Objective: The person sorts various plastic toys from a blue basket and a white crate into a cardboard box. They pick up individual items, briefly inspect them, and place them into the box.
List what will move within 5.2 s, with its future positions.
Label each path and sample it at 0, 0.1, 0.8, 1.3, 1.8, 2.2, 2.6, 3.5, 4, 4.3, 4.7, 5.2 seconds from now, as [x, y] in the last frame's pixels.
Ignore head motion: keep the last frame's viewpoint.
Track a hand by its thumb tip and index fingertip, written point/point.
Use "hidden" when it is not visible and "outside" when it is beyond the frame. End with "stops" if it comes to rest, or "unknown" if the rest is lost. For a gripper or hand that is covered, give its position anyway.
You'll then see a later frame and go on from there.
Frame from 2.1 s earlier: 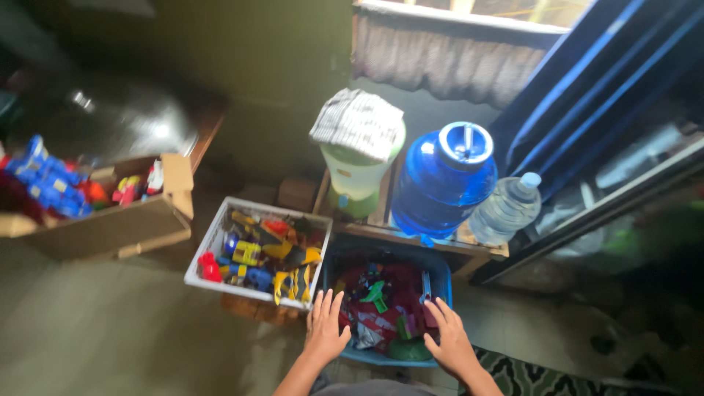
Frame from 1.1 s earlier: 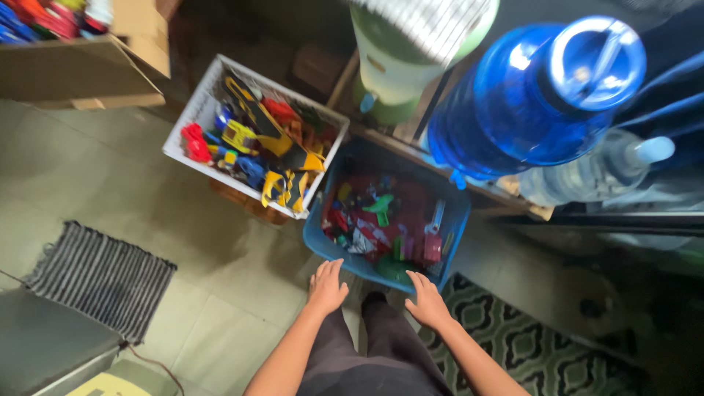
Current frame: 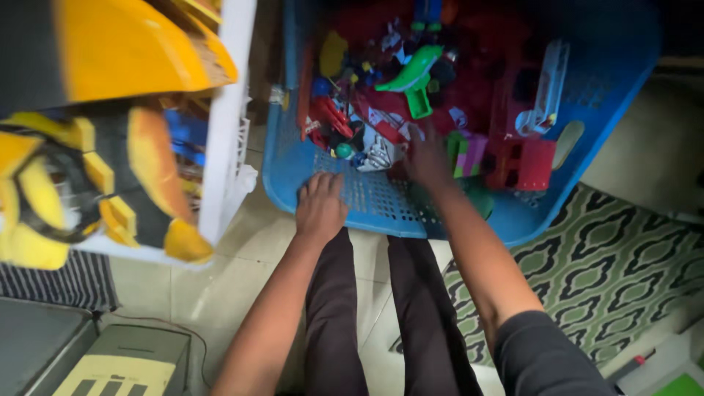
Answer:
green dolphin water gun: [414, 77] [414, 77] [422, 167] outside outside outside outside outside hidden hidden hidden outside
left hand: [343, 203]/[340, 174] [342, 199]/[341, 175] [340, 220]/[338, 193] [350, 375]/[352, 362] unknown
right hand: [405, 157]/[411, 127] [399, 147]/[400, 117] [425, 195]/[441, 181] outside unknown

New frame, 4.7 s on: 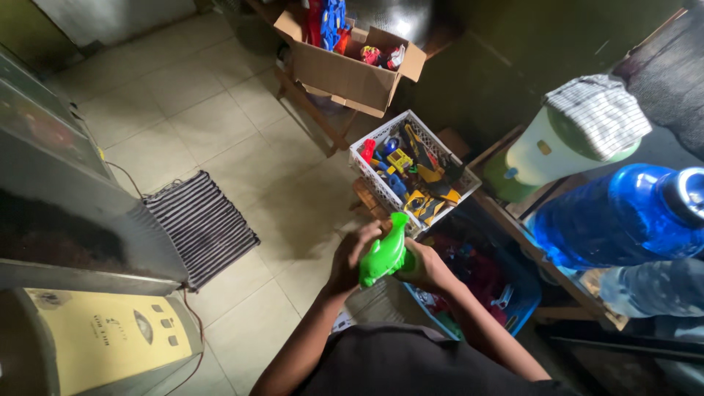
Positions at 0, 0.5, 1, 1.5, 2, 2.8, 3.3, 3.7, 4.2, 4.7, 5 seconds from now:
green dolphin water gun: [386, 254] [396, 231] [387, 181] [397, 159] [394, 153] [335, 176] [324, 171] [308, 150] [321, 141] [293, 70] [314, 61]
left hand: [375, 251]/[374, 233] [363, 239]/[358, 232] [354, 176]/[352, 179] [364, 152]/[360, 161] [358, 127]/[354, 140] [306, 146]/[304, 153] [299, 144]/[299, 154] [275, 154]/[273, 166] [264, 148]/[264, 154] [274, 63]/[284, 72] [294, 45]/[300, 55]
right hand: [397, 273]/[398, 249] [395, 251]/[400, 229] [385, 200]/[389, 176] [399, 172]/[394, 156] [384, 167]/[374, 155] [346, 187]/[346, 172] [338, 185]/[336, 167] [303, 164]/[303, 156] [313, 152]/[314, 145] [297, 82]/[297, 74] [312, 69]/[319, 53]

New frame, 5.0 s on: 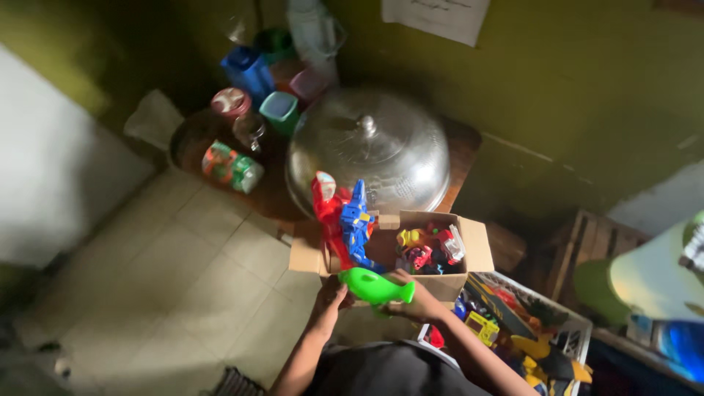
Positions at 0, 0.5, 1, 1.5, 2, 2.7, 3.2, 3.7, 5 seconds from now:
green dolphin water gun: [375, 288] [382, 242] [356, 251] [341, 253] [345, 254] [344, 254] [347, 259] stops
left hand: [344, 283]/[351, 281] [367, 248]/[370, 241] [353, 267]/[352, 237] [350, 269]/[344, 248] [351, 266]/[341, 253] [344, 256]/[337, 254] [349, 260]/[344, 253] [337, 243]/[320, 223] [334, 263]/[324, 233]
right hand: [383, 311]/[380, 279] [394, 277]/[404, 262] [389, 275]/[389, 263] [359, 271]/[360, 247] [356, 272]/[363, 250] [353, 274]/[362, 253] [352, 275]/[362, 257] [364, 250]/[378, 231] [379, 280]/[385, 255]

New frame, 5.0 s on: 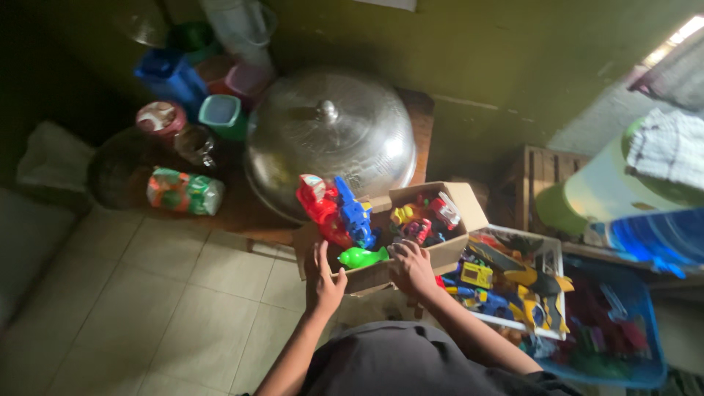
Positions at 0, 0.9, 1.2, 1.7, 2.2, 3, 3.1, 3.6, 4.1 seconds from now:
left hand: [343, 271]/[326, 245] [397, 266]/[406, 249] [385, 223]/[389, 203] [366, 231]/[374, 223] [374, 236]/[384, 218] [372, 223]/[379, 211] [364, 221]/[374, 213] [362, 235]/[372, 221] [379, 270]/[386, 243]
right hand: [389, 272]/[388, 246] [432, 341]/[437, 323] [438, 350]/[442, 331] [412, 296]/[411, 261] [412, 284]/[412, 253] [383, 264]/[390, 236] [378, 262]/[383, 242] [372, 255]/[378, 230] [407, 259]/[412, 226]

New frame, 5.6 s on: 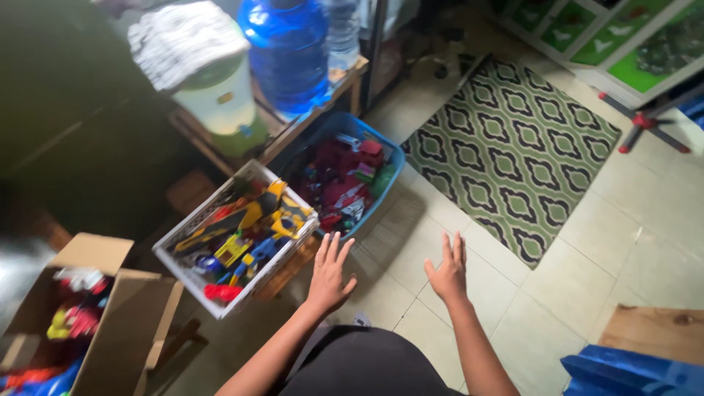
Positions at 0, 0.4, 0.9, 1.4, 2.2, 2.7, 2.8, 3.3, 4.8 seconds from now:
small red toy gun: hidden hidden hidden hidden [342, 206] [342, 206] [342, 206] [342, 206] [387, 160]
left hand: [353, 278]/[350, 240] [363, 224]/[358, 190] [362, 176]/[352, 146] [388, 182]/[365, 160] [397, 203]/[369, 194] [392, 202]/[367, 195] [394, 203]/[370, 198] [380, 198]/[366, 198] [391, 169]/[365, 164]
right hand: [426, 261]/[444, 232] [454, 232]/[474, 205] [441, 176]/[452, 147] [436, 137]/[428, 111] [432, 148]/[411, 131] [431, 160]/[410, 151] [428, 164]/[408, 156] [390, 183]/[391, 182] [409, 141]/[410, 142]

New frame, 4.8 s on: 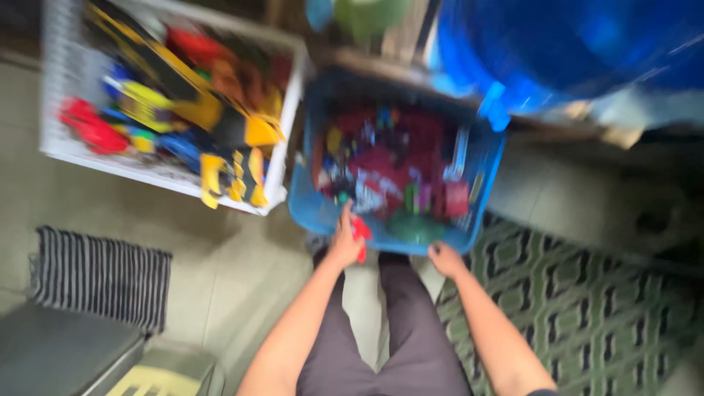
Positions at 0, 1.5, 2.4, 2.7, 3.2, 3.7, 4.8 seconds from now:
small red toy gun: [359, 233] outside outside outside outside outside outside
left hand: [362, 235]/[350, 199] outside/[288, 365] outside/[110, 382] outside outside outside outside
right hand: [421, 240]/[427, 237] outside outside outside outside/[37, 369] outside outside

